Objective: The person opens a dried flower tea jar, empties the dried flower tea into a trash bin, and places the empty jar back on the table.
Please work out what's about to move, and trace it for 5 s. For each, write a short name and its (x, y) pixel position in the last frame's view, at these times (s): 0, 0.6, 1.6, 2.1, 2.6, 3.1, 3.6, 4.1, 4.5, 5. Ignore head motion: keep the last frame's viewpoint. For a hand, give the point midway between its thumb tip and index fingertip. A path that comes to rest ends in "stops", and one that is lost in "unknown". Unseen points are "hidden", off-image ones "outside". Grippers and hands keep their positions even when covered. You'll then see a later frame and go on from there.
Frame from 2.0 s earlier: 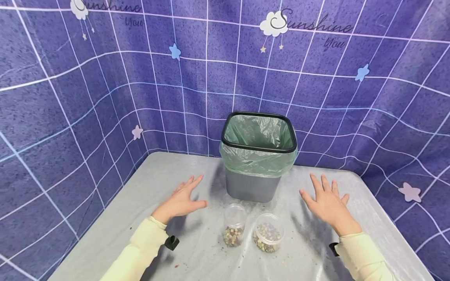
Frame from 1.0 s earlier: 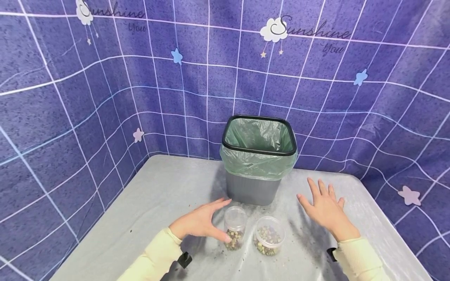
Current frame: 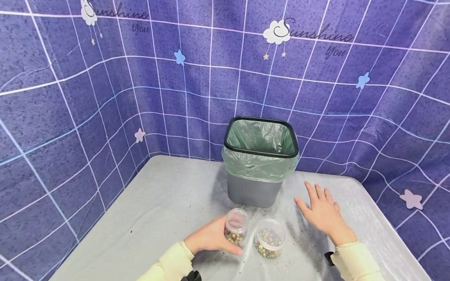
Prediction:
tall clear plastic jar of dried flower tea: (236, 230) (237, 229) (236, 213) (238, 202) (238, 194) (239, 187) (243, 185) (248, 187) (252, 192) (254, 199)
clear plastic screw lid: (238, 219) (238, 218) (237, 204) (240, 192) (242, 186) (246, 179) (255, 179) (261, 183) (266, 189) (270, 195)
left hand: (239, 237) (240, 238) (238, 223) (239, 211) (239, 204) (238, 194) (237, 193) (237, 195) (240, 199) (242, 206)
right hand: (296, 190) (295, 191) (299, 186) (300, 180) (298, 175) (288, 173) (282, 172) (265, 179) (261, 182) (264, 185)

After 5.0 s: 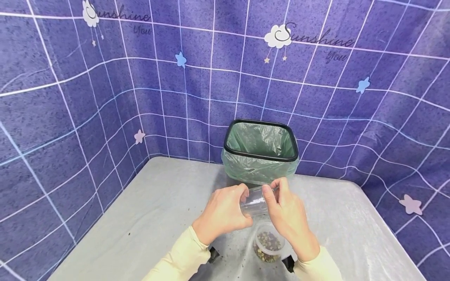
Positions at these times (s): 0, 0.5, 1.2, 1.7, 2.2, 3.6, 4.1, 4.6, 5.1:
tall clear plastic jar of dried flower tea: (254, 202) (253, 204) (253, 204) (252, 204) (252, 204) (250, 205) (249, 207) stops
left hand: (241, 209) (243, 212) (243, 212) (244, 214) (244, 214) (241, 215) (242, 219) (240, 218) (237, 218)
right hand: (263, 189) (263, 190) (262, 192) (261, 192) (261, 193) (259, 195) (257, 196) stops

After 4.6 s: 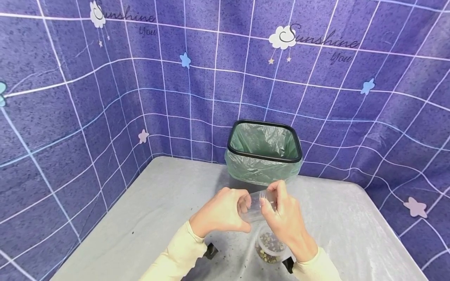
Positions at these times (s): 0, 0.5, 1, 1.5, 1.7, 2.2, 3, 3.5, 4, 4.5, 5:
left hand: (243, 218) (241, 218) (242, 223) (243, 221) (243, 220) (244, 215) (244, 212) (241, 211) stops

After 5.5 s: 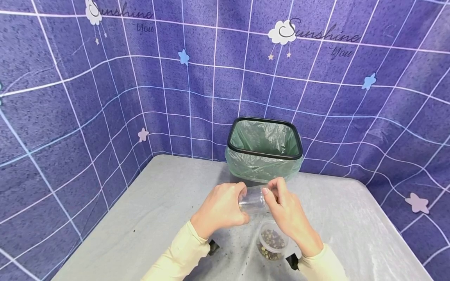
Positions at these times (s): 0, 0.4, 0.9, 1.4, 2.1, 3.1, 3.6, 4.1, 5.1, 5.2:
right hand: (261, 190) (260, 190) (259, 191) (258, 193) (258, 195) (260, 201) (260, 200) (260, 191) stops

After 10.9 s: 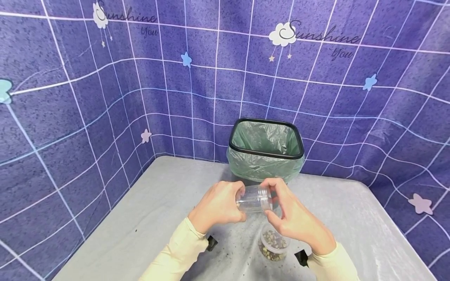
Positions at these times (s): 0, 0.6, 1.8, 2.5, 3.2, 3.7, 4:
right hand: (259, 199) (259, 187) (257, 189) (255, 191) stops

